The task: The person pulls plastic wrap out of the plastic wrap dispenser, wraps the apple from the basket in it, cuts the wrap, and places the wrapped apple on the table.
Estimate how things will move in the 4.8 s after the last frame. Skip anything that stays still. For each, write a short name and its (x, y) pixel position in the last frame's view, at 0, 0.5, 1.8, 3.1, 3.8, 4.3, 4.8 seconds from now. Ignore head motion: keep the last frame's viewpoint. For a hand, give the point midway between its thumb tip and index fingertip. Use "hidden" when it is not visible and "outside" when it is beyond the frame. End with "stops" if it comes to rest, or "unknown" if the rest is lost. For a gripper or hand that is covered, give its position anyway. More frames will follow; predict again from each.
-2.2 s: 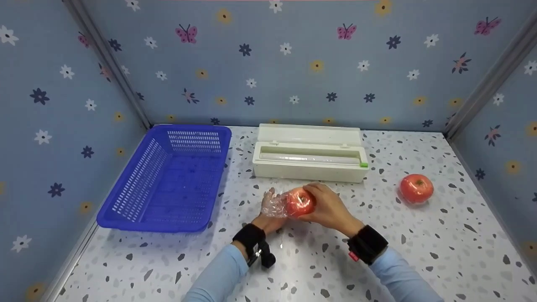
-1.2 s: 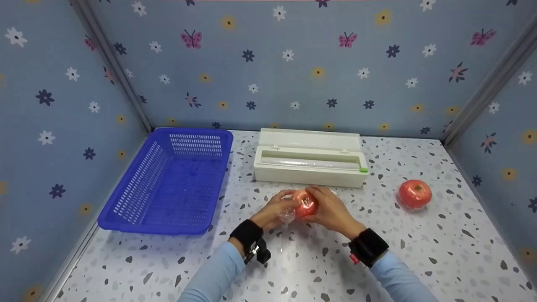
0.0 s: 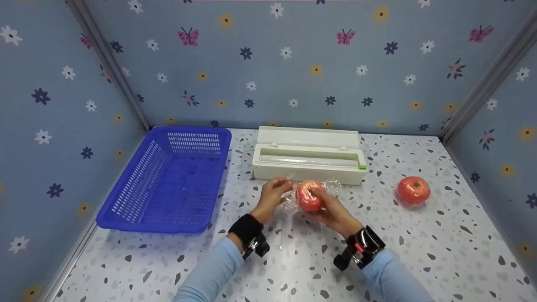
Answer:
red apple: (310, 196) (319, 191) (320, 192) (315, 193) (310, 190) (306, 189) (311, 186)
clear plastic wrap sheet: (310, 195) (312, 190) (312, 191) (313, 192) (313, 189) (315, 187) (320, 185)
left hand: (286, 179) (270, 176) (271, 182) (275, 177) (268, 182) (288, 183) unknown
right hand: (305, 184) (317, 179) (316, 181) (311, 183) (307, 180) stops

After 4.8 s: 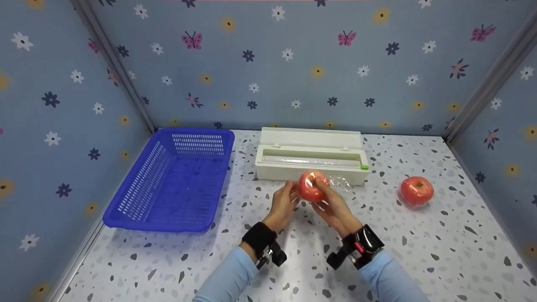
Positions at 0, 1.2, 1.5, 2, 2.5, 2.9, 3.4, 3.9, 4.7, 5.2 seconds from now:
red apple: (313, 186) (306, 195) (298, 193) (295, 194) (299, 198) (302, 199) (308, 201) (299, 196) stops
clear plastic wrap sheet: (322, 185) (316, 194) (308, 192) (308, 194) (311, 199) (313, 199) (318, 199) (313, 195) (305, 196) (301, 195)
right hand: (310, 178) (305, 189) (320, 182) (328, 182) (325, 181) (331, 179) (338, 179) (330, 183) (325, 183) (306, 191)

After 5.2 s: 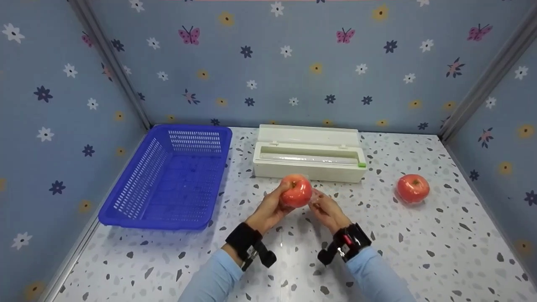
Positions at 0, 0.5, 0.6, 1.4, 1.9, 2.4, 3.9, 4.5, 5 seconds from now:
red apple: (295, 191) (296, 190) (296, 191) (303, 199) (309, 199) (314, 200) (300, 200) (302, 199) (355, 193)
clear plastic wrap sheet: (299, 193) (296, 190) (296, 191) (303, 199) (309, 199) (314, 200) (300, 200) (302, 199) (355, 193)
left hand: (287, 179) (289, 181) (289, 182) (293, 191) (298, 192) (303, 195) (287, 183) (289, 183) (284, 198)

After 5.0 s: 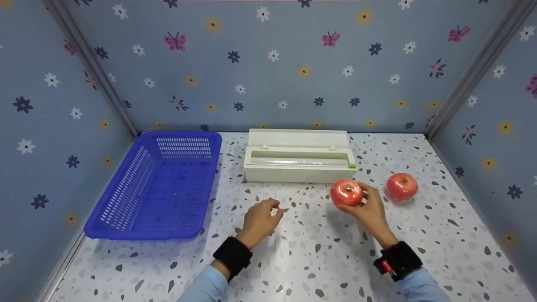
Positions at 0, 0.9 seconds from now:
red apple: (347, 194) (385, 198)
clear plastic wrap sheet: (347, 194) (385, 198)
right hand: (343, 190) (378, 193)

